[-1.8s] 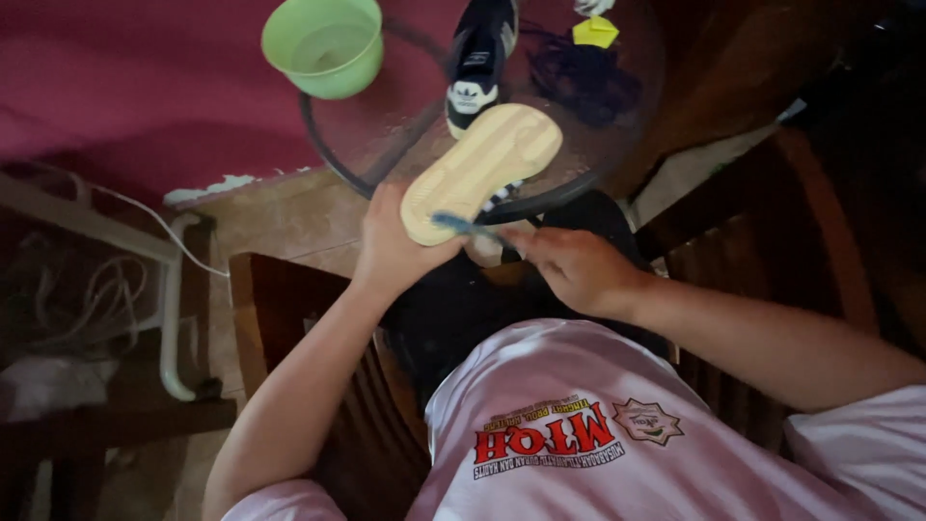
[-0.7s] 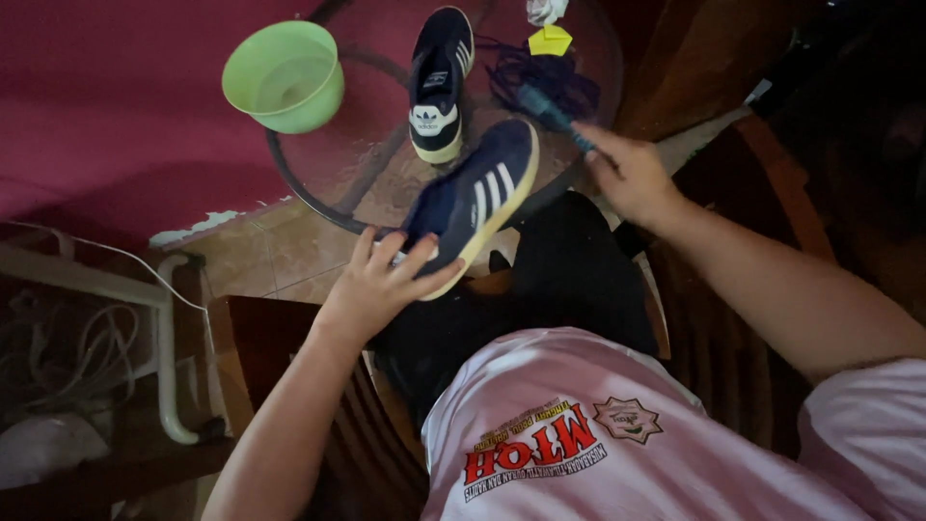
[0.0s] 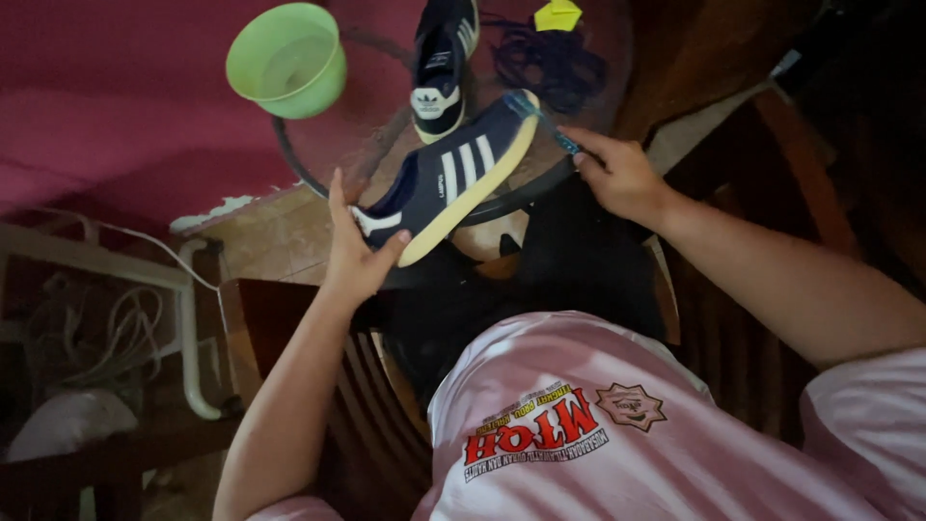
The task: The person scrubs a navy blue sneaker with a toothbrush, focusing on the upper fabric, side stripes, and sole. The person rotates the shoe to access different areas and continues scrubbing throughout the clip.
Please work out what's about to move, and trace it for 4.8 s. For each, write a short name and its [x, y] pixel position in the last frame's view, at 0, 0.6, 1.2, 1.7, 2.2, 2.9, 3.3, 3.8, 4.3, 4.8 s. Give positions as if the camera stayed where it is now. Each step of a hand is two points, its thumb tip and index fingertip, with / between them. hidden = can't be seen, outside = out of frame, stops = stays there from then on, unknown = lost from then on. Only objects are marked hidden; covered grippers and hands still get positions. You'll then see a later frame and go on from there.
navy sneaker with white stripes: [451, 179] [443, 176] [436, 169] [445, 169] [465, 160] [472, 180] [475, 182] [480, 179] [461, 160] [332, 119]
blue toothbrush: [550, 127] [564, 115] [486, 198] [484, 210] [566, 105] [486, 197] [466, 232] [515, 164] [600, 74] [594, 69]
left hand: [407, 235]/[339, 170] [388, 219]/[363, 189] [375, 207]/[355, 181] [386, 216]/[361, 182] [430, 249]/[425, 234] [468, 266]/[479, 264] [470, 268]/[474, 269] [468, 271]/[475, 268] [410, 245]/[407, 244] [291, 200]/[259, 192]
right hand: [578, 151]/[561, 125] [584, 140]/[571, 114] [535, 220]/[513, 195] [538, 228]/[512, 206] [598, 133]/[577, 103] [532, 205]/[516, 196] [524, 231]/[496, 226] [572, 175]/[534, 157] [634, 109]/[608, 76] [622, 104]/[607, 77]

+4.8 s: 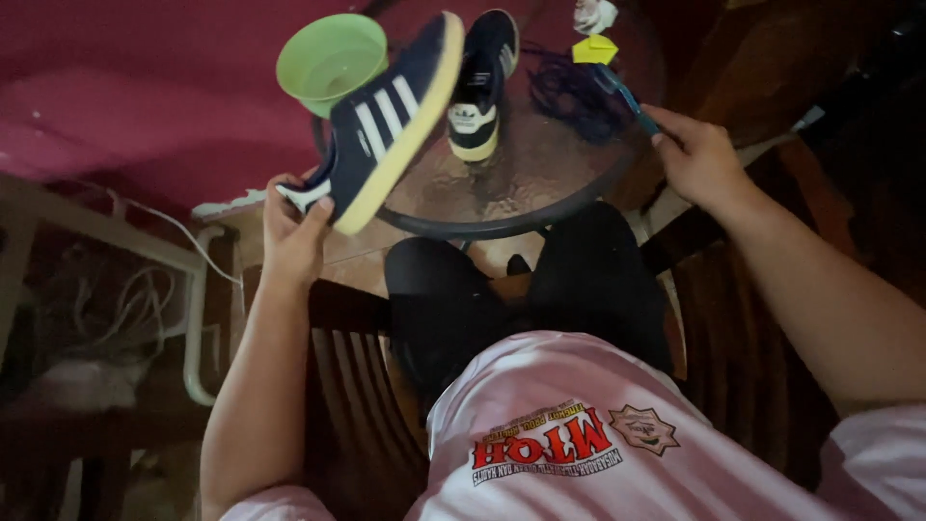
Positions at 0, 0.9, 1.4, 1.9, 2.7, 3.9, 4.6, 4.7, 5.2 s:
navy sneaker with white stripes: [379, 126] [391, 159] [387, 151] stops
navy sneaker with white stripes: [482, 84] [482, 84] [485, 93] [474, 133] [457, 183] [462, 186] [458, 192] [456, 193] [448, 183]
blue toothbrush: [632, 104] [603, 134] [602, 138] [603, 122] [491, 229] [553, 158] [556, 159] [535, 182] [532, 178]
left hand: [328, 198]/[298, 188] [391, 210]/[349, 193] [485, 165]/[466, 106] [440, 160]/[420, 143] [398, 239]/[381, 232] [412, 231]/[383, 219] [411, 236]/[381, 225] [408, 237]/[377, 228] [399, 232]/[369, 227]
right hand: [656, 140]/[644, 113] [635, 159]/[615, 133] [633, 163]/[614, 135] [636, 157]/[617, 124] [552, 247]/[513, 223] [585, 192]/[563, 168] [581, 193]/[562, 163] [570, 213]/[548, 187] [578, 200]/[557, 177]

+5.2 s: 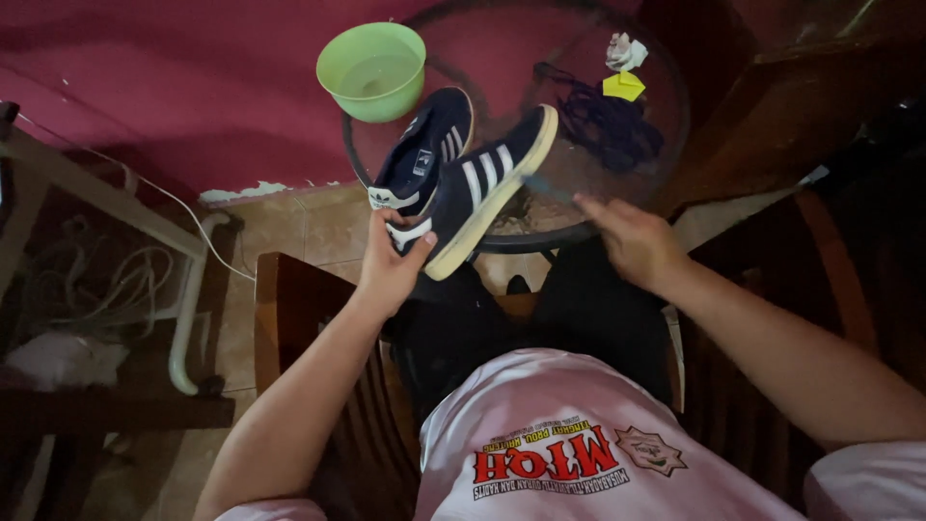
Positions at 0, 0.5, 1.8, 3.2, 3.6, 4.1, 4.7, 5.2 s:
navy sneaker with white stripes: [479, 191] [493, 171] [499, 210] [483, 193] [476, 190] [476, 200] [482, 201] [475, 196]
blue toothbrush: [561, 195] [627, 145] [556, 152] [569, 179] [510, 242] [574, 156] [599, 144] [596, 150]
left hand: [428, 232]/[399, 224] [465, 252]/[464, 254] [501, 301]/[518, 302] [448, 231]/[426, 217] [434, 215]/[426, 209] [425, 225]/[421, 218] [418, 222]/[419, 213] [412, 221]/[415, 218]
right hand: [603, 222]/[586, 197] [649, 183]/[635, 150] [595, 183]/[569, 156] [603, 216]/[584, 186] [573, 265]/[541, 244] [613, 198]/[593, 164] [627, 186]/[609, 155] [623, 200]/[603, 169]

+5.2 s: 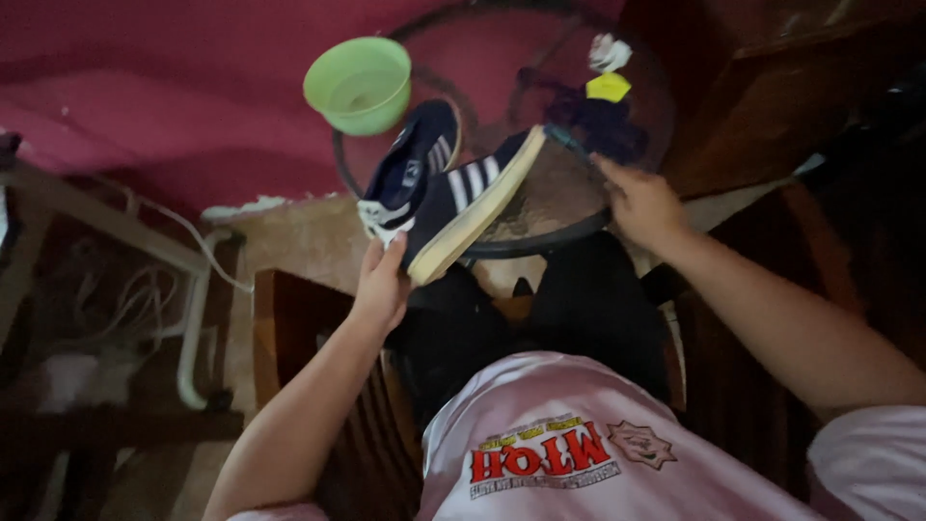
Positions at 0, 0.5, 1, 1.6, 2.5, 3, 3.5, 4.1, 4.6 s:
navy sneaker with white stripes: [412, 162] [412, 162] [412, 162] [412, 162] [412, 162] [412, 162] [415, 165] [417, 176] [408, 180]
navy sneaker with white stripes: [463, 203] [472, 212] [470, 206] [462, 204] [506, 170] [502, 142] [490, 146] stops
blue toothbrush: [582, 151] [523, 231] [514, 229] [579, 153] [641, 129] [632, 165] [554, 200] [387, 385] hidden
left hand: [402, 231]/[405, 227] [413, 236]/[411, 229] [410, 234]/[407, 223] [401, 226]/[405, 219] [508, 236]/[468, 197] [533, 210]/[490, 168] [408, 237]/[362, 185] [414, 238]/[389, 216] [410, 243]/[380, 218]
right hand: [611, 199]/[590, 168] [555, 265]/[535, 249] [557, 259]/[534, 238] [610, 193]/[587, 160] [671, 160]/[649, 128] [665, 193]/[646, 164] [583, 222]/[567, 198] [452, 449]/[431, 460] [467, 343]/[455, 351]

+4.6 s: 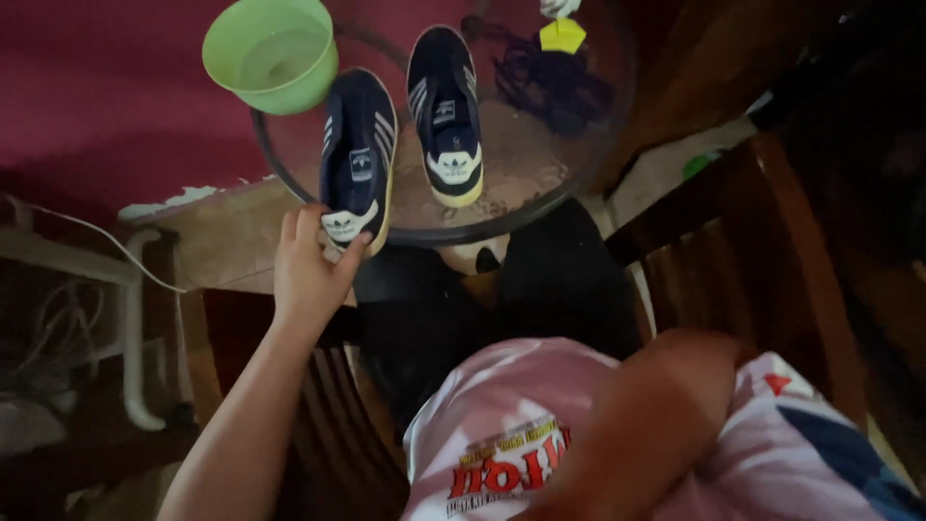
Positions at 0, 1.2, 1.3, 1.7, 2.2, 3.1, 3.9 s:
navy sneaker with white stripes: [356, 159] [370, 168] [368, 174] [365, 181] stops
blue toothbrush: hidden [417, 217] [436, 185] [434, 184] [413, 213] [416, 199] [424, 199]
left hand: [368, 235]/[328, 210] [330, 225]/[320, 212] [327, 228]/[318, 214] [311, 231]/[307, 217] [315, 230]/[311, 220] [313, 230]/[309, 223] [306, 227]/[303, 229]
right hand: [448, 366]/[435, 373] [460, 242]/[449, 219] [470, 226]/[460, 212] [475, 220]/[455, 197] [466, 233]/[440, 209] [481, 212]/[438, 193] [489, 229]/[447, 204]

